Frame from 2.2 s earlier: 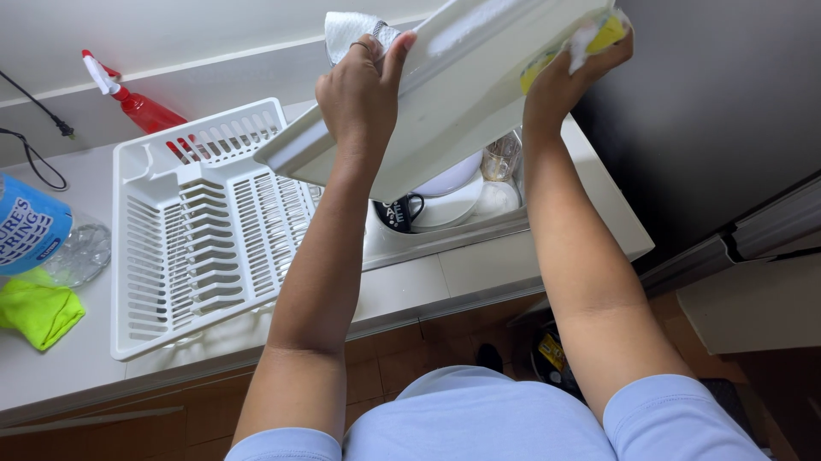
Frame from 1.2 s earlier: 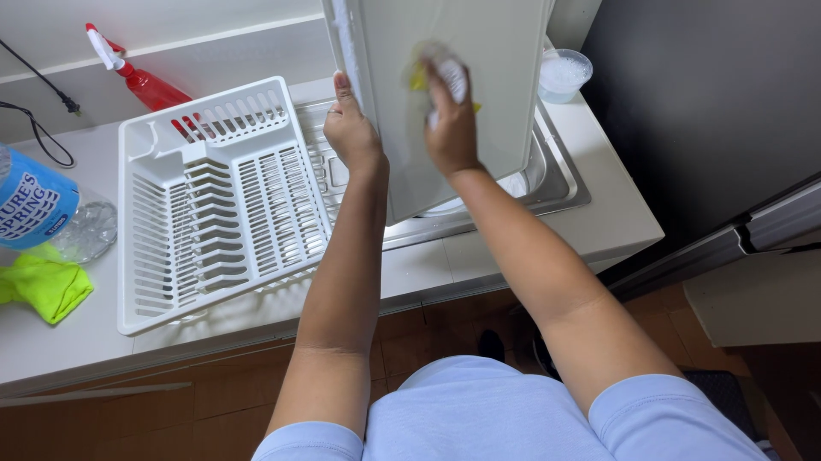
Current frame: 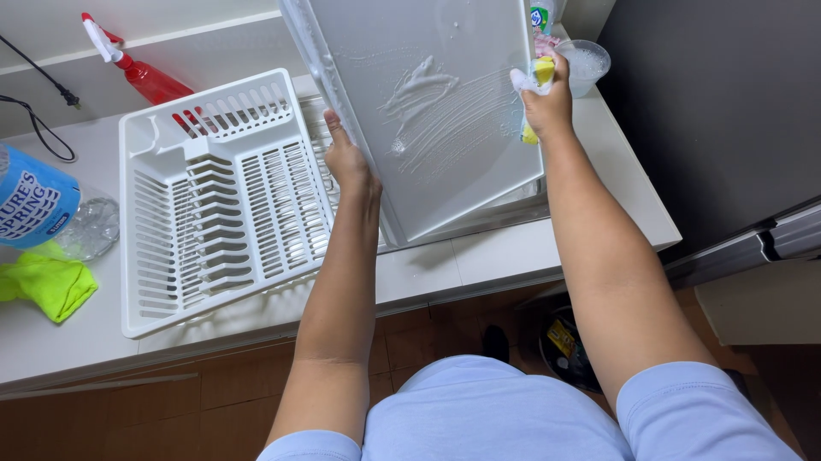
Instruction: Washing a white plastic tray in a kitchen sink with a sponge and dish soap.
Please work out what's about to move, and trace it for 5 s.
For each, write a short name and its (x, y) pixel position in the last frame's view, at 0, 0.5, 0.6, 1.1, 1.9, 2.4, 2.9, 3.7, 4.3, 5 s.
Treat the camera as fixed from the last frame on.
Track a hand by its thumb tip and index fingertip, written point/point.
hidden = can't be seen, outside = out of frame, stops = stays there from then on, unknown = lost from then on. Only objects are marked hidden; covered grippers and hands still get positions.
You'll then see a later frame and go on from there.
white plastic tray: (430, 102) (433, 104) (428, 105) (407, 123) (413, 119) (406, 110) (442, 85) (418, 134) (384, 199) (392, 209)
yellow sponge: (538, 96) (438, 104) (440, 96) (397, 43) (477, 50) (483, 45) (550, 46) (485, 196) (439, 268) (552, 116)
left hand: (327, 113)/(363, 120) (341, 125)/(376, 128) (337, 128)/(371, 131) (329, 153)/(362, 154) (313, 143)/(342, 152) (369, 128)/(294, 99) (372, 91)/(275, 88) (240, 123)/(281, 114) (288, 205)/(274, 185) (277, 241)/(248, 213)
right hand: (514, 80)/(549, 46) (438, 101)/(424, 61) (436, 93)/(416, 59) (382, 48)/(369, 1) (458, 43)/outside (471, 38)/outside (542, 49)/outside (467, 180)/(502, 156) (442, 254)/(435, 220) (560, 109)/(593, 83)

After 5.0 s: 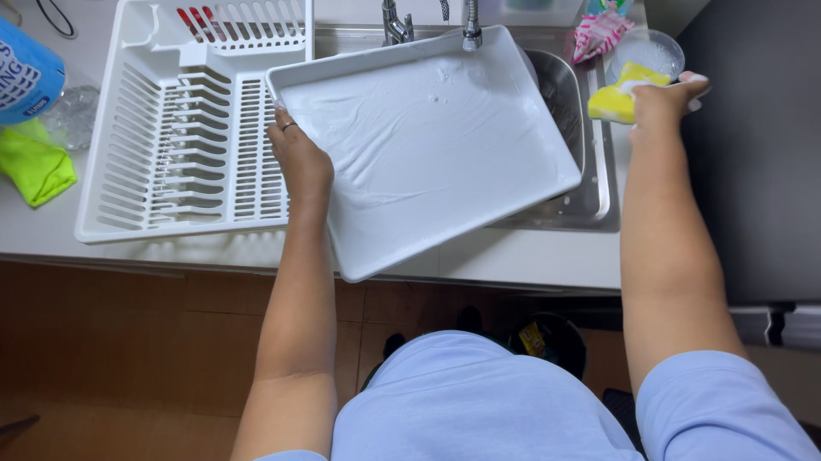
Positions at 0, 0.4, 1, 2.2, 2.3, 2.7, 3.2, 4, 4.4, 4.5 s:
white plastic tray: (423, 147) (416, 146) (412, 151) (479, 152) (486, 154) (496, 150) (497, 152) (490, 157) stops
yellow sponge: (623, 95) (633, 63) (636, 48) stops
chrome faucet handle: (404, 28) (404, 28) (404, 28) (404, 28) (403, 36) (406, 31) (422, 41) stops
left hand: (298, 146)/(274, 108) (292, 146)/(278, 124) (295, 172)/(278, 149) (409, 173)/(388, 147) (438, 180)/(416, 145) (451, 184)/(432, 146) (450, 181)/(435, 140) (487, 159)/(467, 123) stops
right hand: (634, 89)/(682, 70) (649, 49)/(666, 44) (532, 108)/(541, 82) (407, 74)/(416, 49) (401, 63)/(412, 43) (414, 37)/(420, 46) (445, 67)/(445, 64) (479, 75)/(482, 94) (473, 70)/(475, 85) (472, 70)/(476, 92)

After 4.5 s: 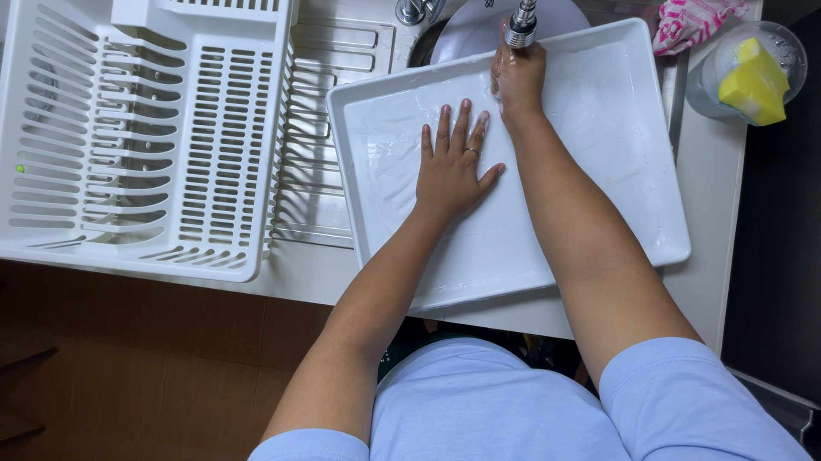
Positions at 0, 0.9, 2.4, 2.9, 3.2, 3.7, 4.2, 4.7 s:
white plastic tray: (508, 164) (504, 176) (517, 185) (522, 187) (531, 191) (560, 214) (546, 215) (551, 205)
left hand: (502, 166)/(484, 113) (504, 142)/(491, 95) (510, 139)/(503, 95) (507, 143)/(503, 95) (467, 132)/(468, 76) (425, 119)/(438, 72) (379, 80)/(401, 65) (360, 77)/(388, 63)
right hand: (504, 27)/(505, 61) (508, 167)/(519, 121) (542, 236)/(548, 228) (530, 319)/(521, 292) (536, 311)/(526, 299) (575, 319)/(556, 308) (591, 316)/(578, 311) (640, 301)/(626, 294)

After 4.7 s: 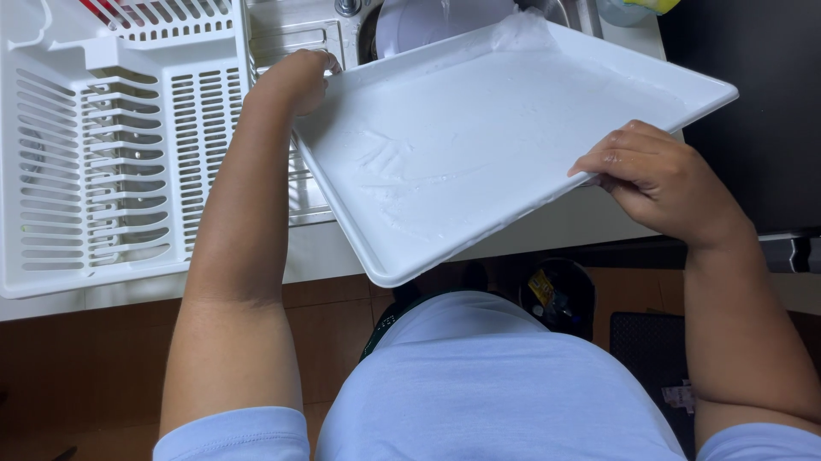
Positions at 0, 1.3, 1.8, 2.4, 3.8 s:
white plastic tray: (500, 138) (482, 70) (450, 120) (476, 131) (606, 130)
left hand: (315, 86)/(336, 71) (411, 67)/(407, 50) (456, 181)/(448, 123) (479, 188)/(486, 135) (489, 94)/(483, 55)
right hand: (593, 180)/(577, 174) (525, 58)/(511, 57) (490, 211)/(485, 204) (540, 201)/(555, 184) (746, 262)/(740, 267)

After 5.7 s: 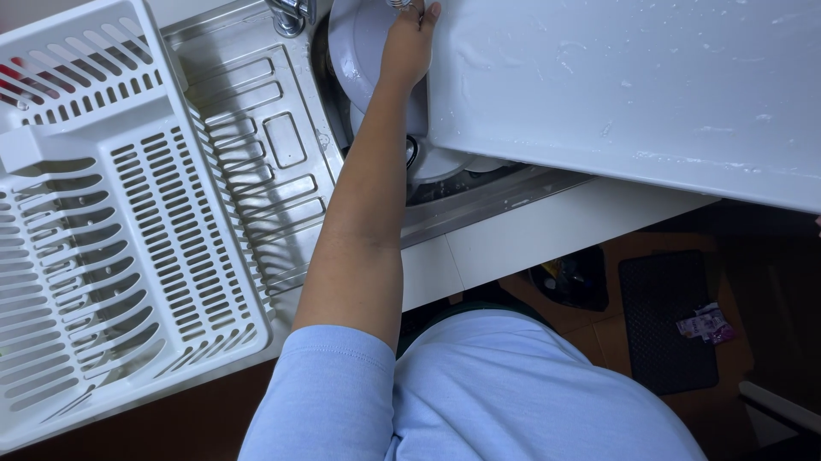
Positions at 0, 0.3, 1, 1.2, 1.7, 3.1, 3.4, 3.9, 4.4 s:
white plastic tray: (635, 70) (646, 67) (623, 74) (617, 78) (631, 70) (545, 143) (505, 158) (504, 176) (449, 197)
left hand: (434, 4)/(427, 18) (437, 7)/(435, 18) (418, 39)/(412, 13) (415, 25)/(411, 11) outside (338, 133)/(324, 89) (321, 170)/(303, 130) (324, 203)/(309, 177) (275, 242)/(258, 233)

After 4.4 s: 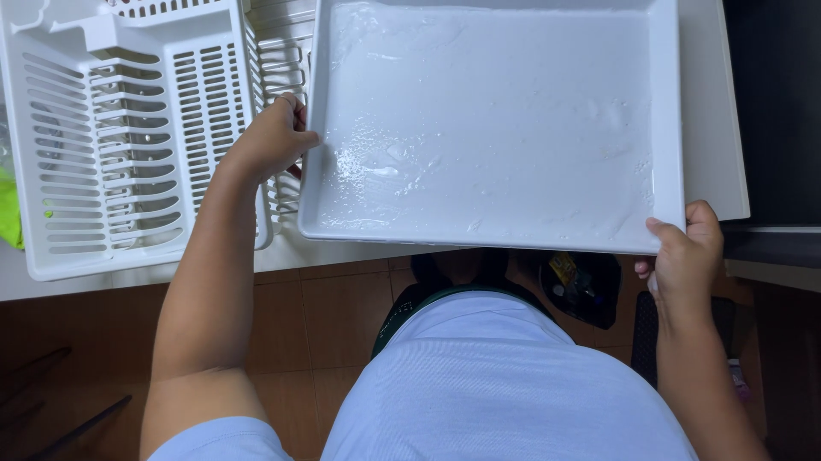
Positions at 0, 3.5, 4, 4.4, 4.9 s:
white plastic tray: (491, 122) (374, 89) (371, 89) (369, 91) (368, 95)
left hand: (320, 137)/(308, 125) (251, 156)/(217, 117) (251, 161)/(218, 122) (250, 156)/(216, 117) (248, 155)/(214, 117)
right hand: (654, 216)/(666, 219) outside outside outside/(449, 3) outside

